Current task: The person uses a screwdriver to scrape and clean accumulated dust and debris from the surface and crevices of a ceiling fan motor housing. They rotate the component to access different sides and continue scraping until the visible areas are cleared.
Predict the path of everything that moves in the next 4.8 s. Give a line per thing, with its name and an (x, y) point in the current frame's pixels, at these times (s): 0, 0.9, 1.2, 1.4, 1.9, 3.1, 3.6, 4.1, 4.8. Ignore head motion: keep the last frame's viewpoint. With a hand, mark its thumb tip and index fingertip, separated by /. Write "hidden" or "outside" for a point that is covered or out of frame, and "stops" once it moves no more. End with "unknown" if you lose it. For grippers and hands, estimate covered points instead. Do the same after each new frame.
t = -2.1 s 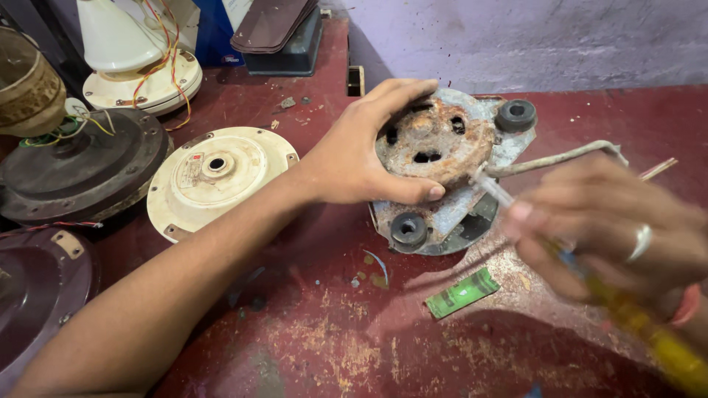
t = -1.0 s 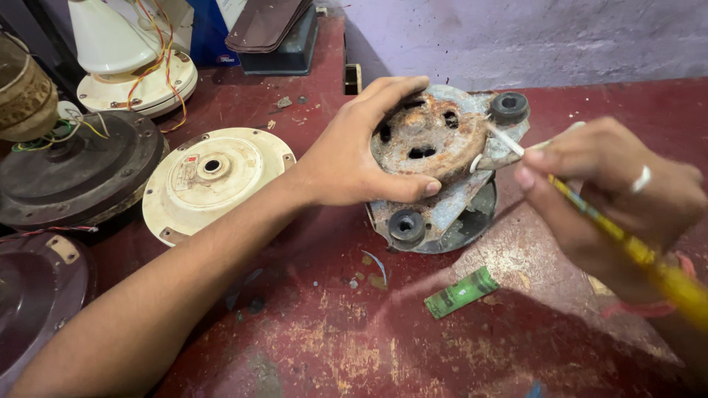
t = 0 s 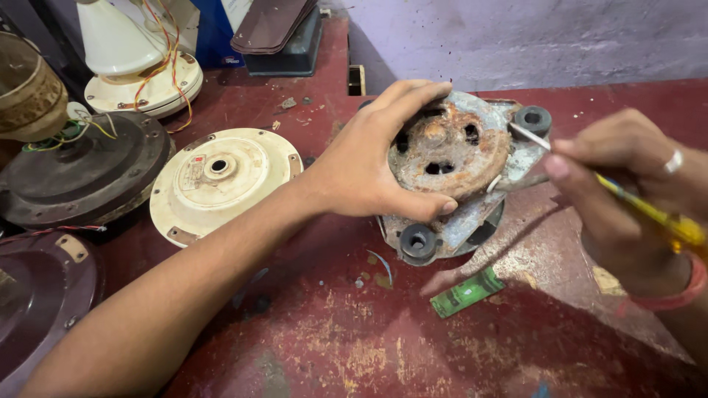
rusty metal fan motor: (448, 164) (452, 166) (454, 164) (462, 169) (468, 181) (459, 171) (467, 166) (463, 169) (480, 182)
yellow-handled screwdriver: (619, 192) (622, 199) (626, 195) (614, 208) (620, 193) (611, 204) (601, 237) (606, 216) (604, 243)
left hand: (441, 209)/(448, 87) (443, 207)/(450, 88) (450, 211)/(448, 83) (459, 220)/(456, 87) (461, 237)/(468, 92) (461, 222)/(450, 85) (475, 217)/(453, 83) (451, 231)/(439, 92) (481, 250)/(464, 97)
right hand: (549, 169)/(552, 177) (557, 205)/(559, 218) (564, 172)/(568, 184) (544, 177)/(544, 183) (555, 163)/(560, 154) (542, 182)/(543, 186) (544, 196)/(557, 208) (544, 175)/(544, 179) (545, 209)/(538, 198)

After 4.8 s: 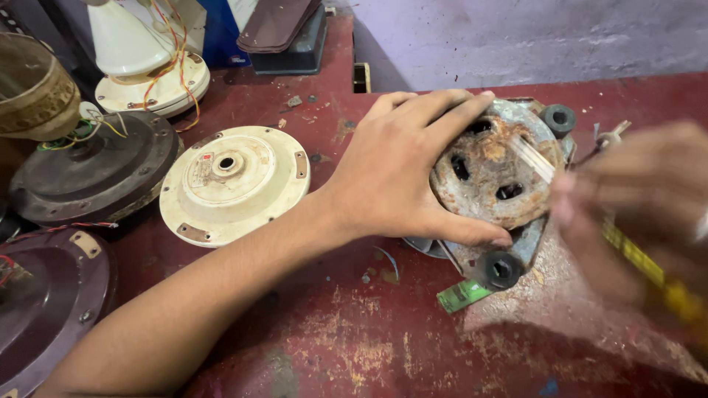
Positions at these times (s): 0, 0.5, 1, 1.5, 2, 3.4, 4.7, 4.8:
rusty metal fan motor: (493, 179) (495, 180) (491, 168) (493, 168) (498, 175) (505, 186) stops
yellow-handled screwdriver: (619, 240) (607, 216) (613, 213) (618, 200) (623, 170) (630, 177) (619, 218) (641, 170)
left hand: (494, 247)/(478, 94) (498, 249)/(469, 88) (496, 226)/(460, 86) (495, 232)/(462, 87) (500, 243)/(473, 87) (501, 260)/(490, 94) (488, 259)/(496, 97) (488, 258)/(496, 96)
right hand: (559, 206)/(552, 195) (540, 166)/(542, 168) (550, 181)/(563, 177) (561, 177)/(567, 170) (553, 164)/(556, 167) (573, 167)/(558, 178) (567, 212)/(574, 229) (573, 196)/(578, 210)

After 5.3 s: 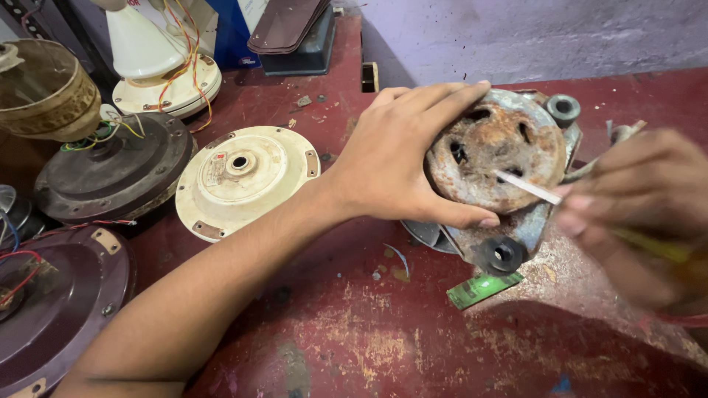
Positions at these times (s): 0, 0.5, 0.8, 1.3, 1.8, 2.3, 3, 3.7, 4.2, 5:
rusty metal fan motor: (498, 168) (495, 159) (493, 156) (492, 156) (491, 156) (488, 151) (486, 151) (497, 156) (498, 158) (503, 162)
yellow-handled screwdriver: (619, 232) (627, 193) (638, 180) (619, 189) (623, 177) (616, 176) (637, 170) (647, 154) (655, 195) (657, 174)
left hand: (487, 226)/(483, 81) (485, 216)/(475, 76) (487, 207)/(469, 72) (484, 211)/(467, 76) (484, 209)/(465, 77) (488, 201)/(458, 72) (494, 191)/(472, 83) (513, 209)/(484, 86) (509, 211)/(482, 94) (510, 216)/(488, 97)
right hand: (570, 211)/(582, 220) (580, 178)/(590, 176) (589, 167)/(597, 163) (573, 169)/(579, 171) (559, 174)/(561, 177) (562, 170)/(555, 175) (594, 163)/(580, 154) (610, 145)/(616, 157) (616, 186)/(612, 177) (608, 164)/(596, 163)

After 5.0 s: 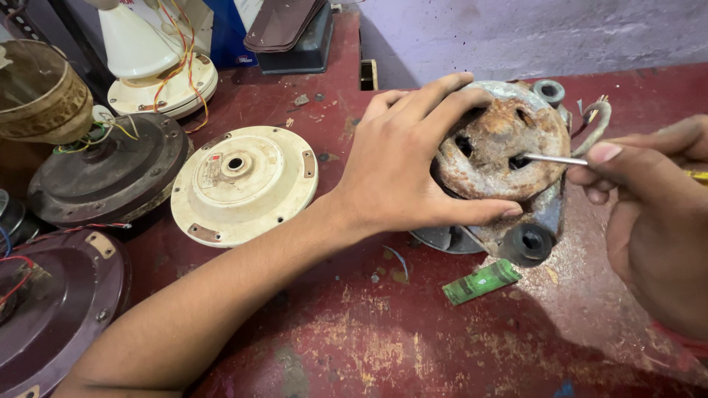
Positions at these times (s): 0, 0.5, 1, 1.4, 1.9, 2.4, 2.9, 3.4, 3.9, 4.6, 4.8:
rusty metal fan motor: (499, 160) (499, 162) (499, 161) (497, 159) (493, 153) (489, 153) (489, 152) (485, 154) (483, 152) (480, 155) (475, 156)
yellow-handled screwdriver: (658, 171) (655, 170) (655, 168) (661, 196) (668, 170) (624, 219) (657, 198) (619, 219) (667, 172) (647, 184) (641, 179)
left hand: (507, 216)/(482, 94) (508, 218)/(483, 95) (507, 218)/(482, 96) (506, 216)/(482, 92) (503, 202)/(474, 89) (501, 198)/(471, 90) (503, 198)/(470, 91) (501, 194)/(471, 90) (494, 187)/(466, 92) (459, 122)/(455, 118) (366, 56)/(373, 56)
right hand: (608, 161)/(596, 161) (636, 158)/(640, 173) (637, 161)/(633, 175) (596, 173)/(597, 180) (602, 152)/(603, 163) (576, 168)/(580, 179) (611, 168)/(609, 178) (553, 162)/(558, 167) (596, 137)/(593, 152) (596, 143)/(602, 138) (598, 141)/(602, 145)

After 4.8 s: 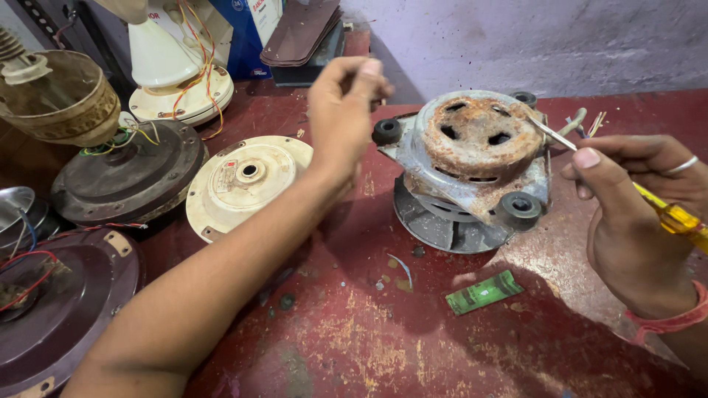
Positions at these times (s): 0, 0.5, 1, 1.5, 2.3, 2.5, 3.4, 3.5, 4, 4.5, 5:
yellow-handled screwdriver: (631, 186) (624, 192) (622, 193) (624, 190) (648, 194) (644, 210) (666, 125) (654, 104) (658, 11) (640, 30) (614, 41)
left hand: (373, 67)/(379, 68) (380, 76)/(376, 61) (380, 166)/(409, 111) (334, 104)/(341, 45) (475, 177)/(456, 78) (474, 178)/(457, 86) (472, 170)/(455, 73) (473, 173)/(459, 72) (481, 173)/(484, 52) (462, 172)/(481, 72) (468, 174)/(486, 69)
right hand: (590, 150)/(594, 153) (574, 161)/(588, 159) (576, 162)/(585, 163) (580, 158)/(606, 158) (589, 170)/(607, 191) (576, 171)/(584, 195) (620, 131)/(622, 133) (601, 125)/(596, 118) (600, 38)/(588, 50) (586, 62)/(579, 78) (578, 62)/(580, 47)

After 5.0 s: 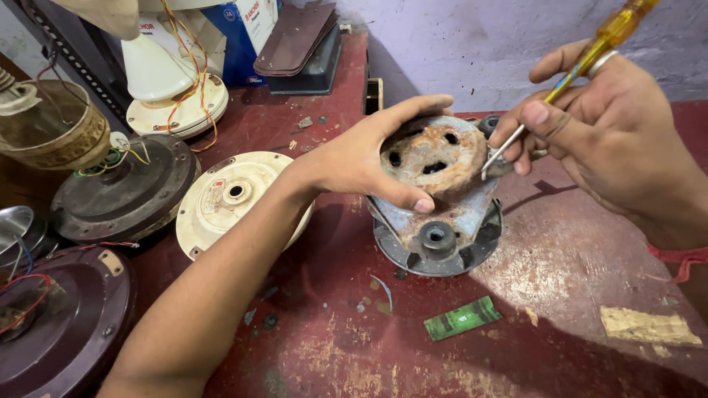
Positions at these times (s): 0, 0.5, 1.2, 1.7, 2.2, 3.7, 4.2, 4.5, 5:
yellow-handled screwdriver: (568, 80) (557, 77) (557, 77) (553, 89) (562, 92) (561, 81) (560, 87) (557, 88) (557, 81)
left hand: (425, 212)/(448, 103) (436, 215)/(455, 112) (437, 213)/(454, 108) (437, 213)/(454, 109) (436, 212)/(452, 112) (438, 215)/(454, 112) stops
right hand: (534, 99)/(536, 83) (537, 90)/(546, 73) (532, 94)/(535, 80) (522, 106)/(527, 96) (524, 105)/(530, 102) (522, 98)/(536, 85) stops

